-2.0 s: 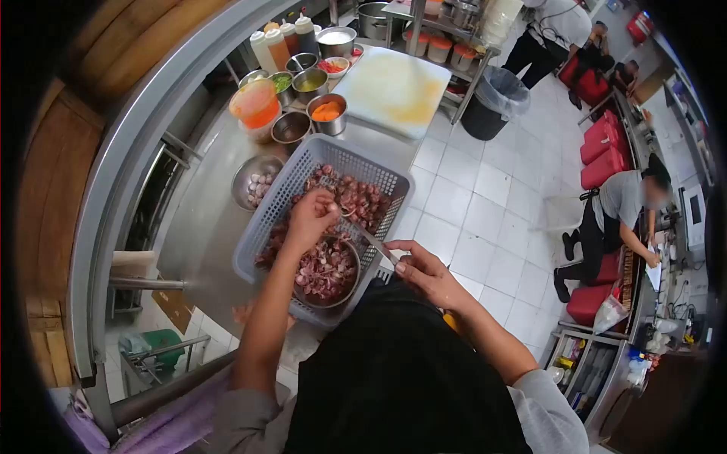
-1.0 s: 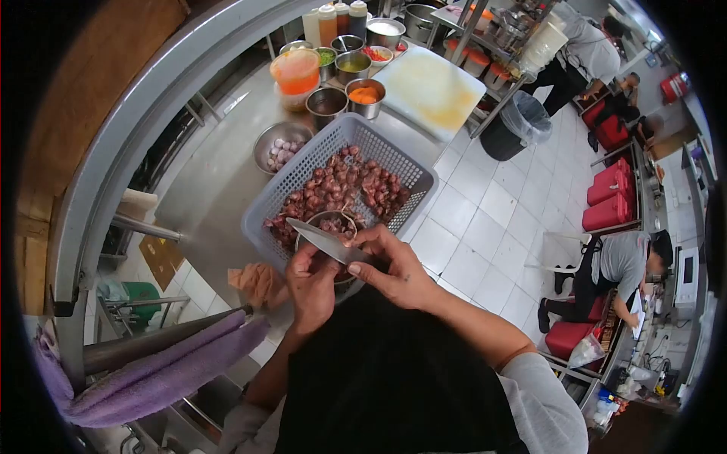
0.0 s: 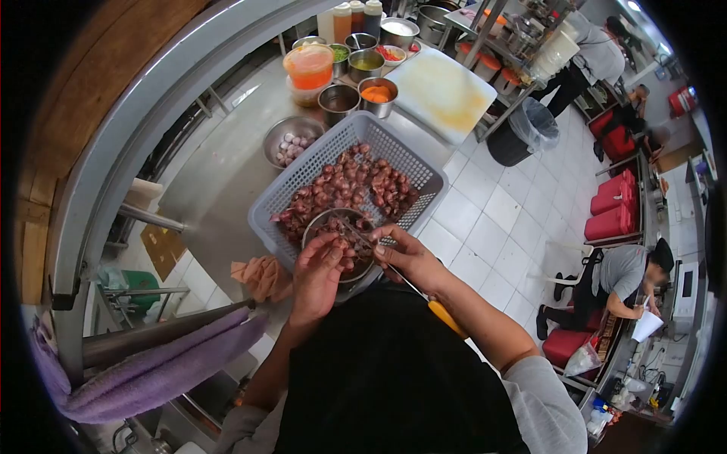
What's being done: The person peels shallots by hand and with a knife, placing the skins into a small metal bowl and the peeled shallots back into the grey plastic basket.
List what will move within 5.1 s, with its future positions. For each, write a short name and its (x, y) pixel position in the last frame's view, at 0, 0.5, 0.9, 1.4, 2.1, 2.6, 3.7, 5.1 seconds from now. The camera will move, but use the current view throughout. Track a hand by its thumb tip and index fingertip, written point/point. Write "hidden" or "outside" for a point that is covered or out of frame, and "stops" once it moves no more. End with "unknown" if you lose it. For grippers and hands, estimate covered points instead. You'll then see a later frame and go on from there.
yellow-handled knife: (389, 266) (360, 262) (354, 259) (357, 248) (382, 267) (353, 266) (356, 267) (366, 265)
small shallot: (340, 243) (332, 256) (331, 254) (346, 252) (330, 243) (338, 247) (346, 250) (350, 251)
right hand: (377, 249)/(373, 242) (366, 279)/(362, 241) (359, 275)/(362, 242) (369, 253)/(373, 244) (366, 247)/(363, 238) (359, 282)/(350, 246) (364, 283)/(360, 247) (374, 277)/(363, 242)

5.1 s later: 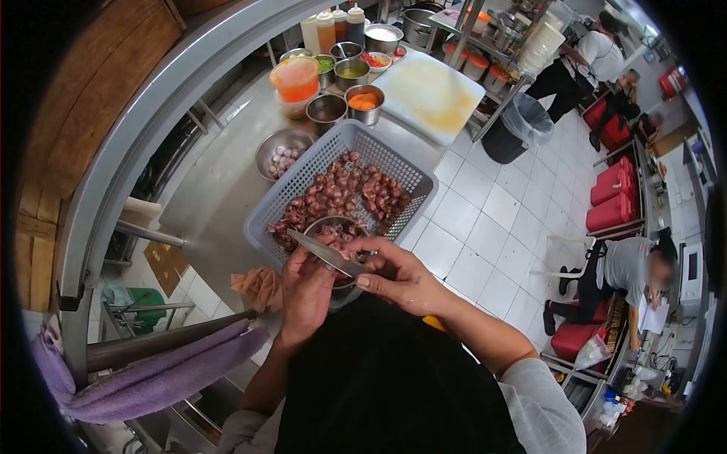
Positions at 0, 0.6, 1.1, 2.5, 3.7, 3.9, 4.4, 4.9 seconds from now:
yellow-handled knife: (352, 269) (360, 263) (351, 275) (365, 267) (355, 274) (355, 274) (356, 276) (371, 272)
right hand: (360, 281)/(348, 247) (370, 273)/(358, 238) (363, 291)/(349, 254) (375, 273)/(355, 245) (363, 292)/(349, 249) (362, 289)/(346, 252) (364, 290)/(346, 252) (373, 269)/(348, 248)

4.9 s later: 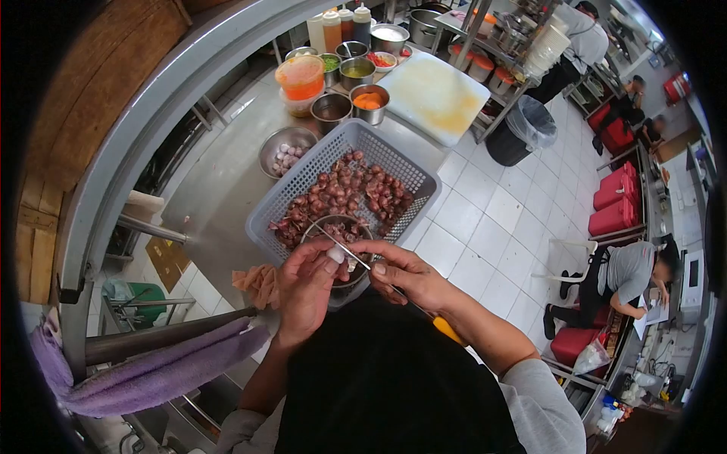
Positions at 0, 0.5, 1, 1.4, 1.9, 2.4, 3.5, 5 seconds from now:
yellow-handled knife: (373, 271) (365, 259) (388, 260) (387, 258) (396, 261) (404, 260) (413, 266) (362, 252)
small shallot: (336, 254) (276, 234) hidden hidden hidden hidden hidden hidden
left hand: (329, 261)/(330, 243) (278, 234)/(278, 224) (342, 274)/(357, 243) (339, 278)/(349, 252) (321, 259)/(323, 254) (278, 154)/(275, 148) (313, 204)/(314, 195) (344, 245)/(344, 228)
right hand: (375, 268)/(351, 247) (369, 256)/(358, 234) (384, 239)/(390, 262) (385, 237)/(387, 258) (396, 243)/(376, 247) (405, 244)/(384, 248) (416, 251)/(395, 255) (364, 266)/(362, 235)

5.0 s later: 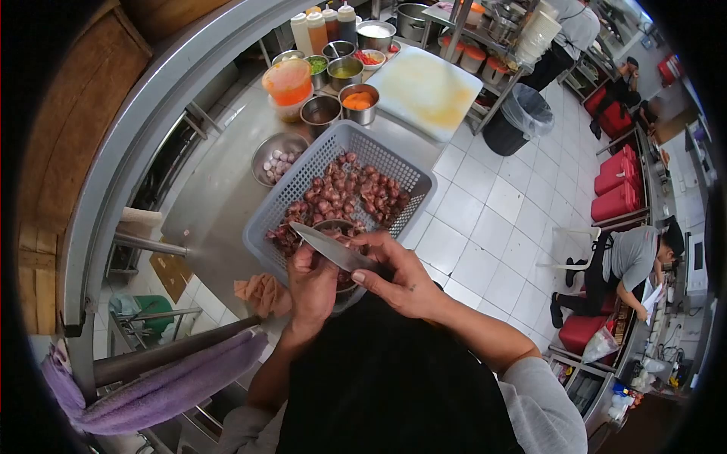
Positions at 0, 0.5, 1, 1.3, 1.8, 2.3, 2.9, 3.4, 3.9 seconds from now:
yellow-handled knife: (354, 261) (379, 263) (380, 279) (349, 272) (342, 271) (338, 264) (377, 275) (345, 268) (341, 270)
small shallot: (326, 257) (346, 255) (328, 254) (323, 264) (321, 268) (326, 268) (330, 260) (327, 266) (324, 267)
left hand: (337, 253)/(336, 237) (338, 259)/(341, 241) (321, 260)/(324, 244) (327, 264)/(324, 245) (328, 268)/(323, 247) (336, 271)/(331, 252) (327, 260)/(325, 242) (326, 263)/(320, 246) (325, 266)/(320, 251)
right hand: (357, 275)/(353, 244) (372, 244)/(363, 243) (370, 269)/(362, 252) (355, 283)/(347, 248) (349, 285)/(345, 252) (349, 277)/(353, 263) (358, 250)/(357, 252) (350, 279)/(344, 250) (348, 282)/(339, 256)

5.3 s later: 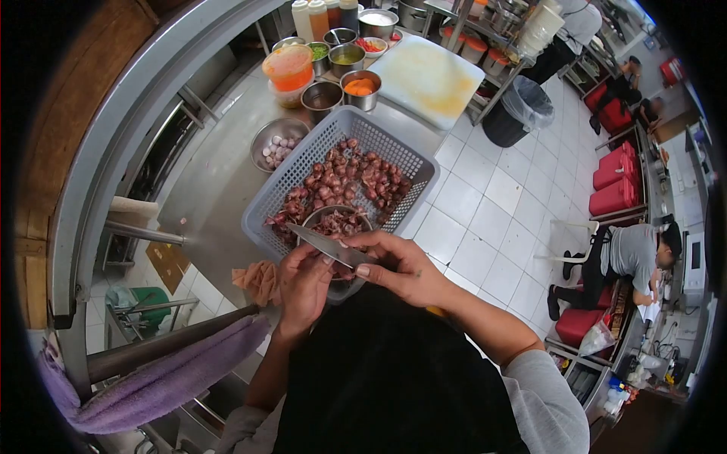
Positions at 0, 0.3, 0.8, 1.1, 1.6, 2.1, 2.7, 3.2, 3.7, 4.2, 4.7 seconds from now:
yellow-handled knife: (353, 259) (353, 263) (353, 259) (359, 252) (369, 248) (356, 257) (375, 259) (386, 265) (404, 259) (400, 261) (374, 240)
small shallot: (331, 257) (339, 246) (338, 246) (335, 247) (333, 244) (325, 248) (329, 249) (315, 239) (319, 237) (270, 157) (310, 202)
left hand: (325, 257)/(330, 237) (328, 253)/(330, 230) (331, 251)/(328, 234) (329, 250)/(329, 236) (328, 250)/(328, 234) (321, 252)/(321, 236) (324, 250)/(328, 236) (314, 240)/(314, 236) (320, 236)/(320, 232) (269, 157)/(271, 153) (305, 201)/(308, 192)
right hand: (360, 269)/(351, 239) (363, 267)/(348, 238) (360, 269)/(344, 240) (365, 260)/(350, 234) (369, 249)/(356, 226) (362, 266)/(351, 231) (367, 250)/(349, 231) (368, 248)/(356, 232) (389, 237)/(375, 228) (385, 240)/(373, 236) (380, 249)/(369, 226)

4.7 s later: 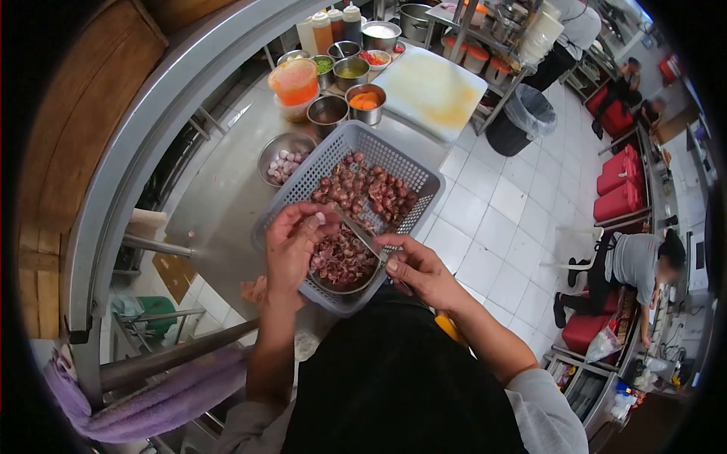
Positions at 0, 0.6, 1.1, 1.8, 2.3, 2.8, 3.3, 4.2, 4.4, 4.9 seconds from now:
yellow-handled knife: (382, 255) (365, 258) (374, 259) (433, 248) (386, 249) (360, 267) (354, 270) (375, 265) (396, 269) (355, 274)
small shallot: (319, 218) (325, 242) (314, 215) hidden hidden hidden hidden hidden hidden hidden
small shallot: hidden hidden hidden hidden (342, 223) (341, 244) (347, 250) (347, 255) (332, 253) (334, 260)
left hand: (314, 217)/(317, 208) (327, 245)/(323, 228) (314, 213)/(310, 208) (353, 189)/(350, 182) (341, 221)/(344, 208) (335, 258)/(335, 233) (337, 268)/(330, 242) (336, 260)/(335, 240) (321, 258)/(321, 241) (323, 264)/(320, 245)
right hand: (388, 264)/(377, 242) (372, 274)/(361, 240) (381, 274)/(372, 240) (437, 257)/(428, 237) (394, 262)/(387, 235) (365, 282)/(359, 238) (363, 287)/(362, 247) (366, 248)/(364, 250) (372, 241)/(369, 237) (358, 272)/(342, 246)

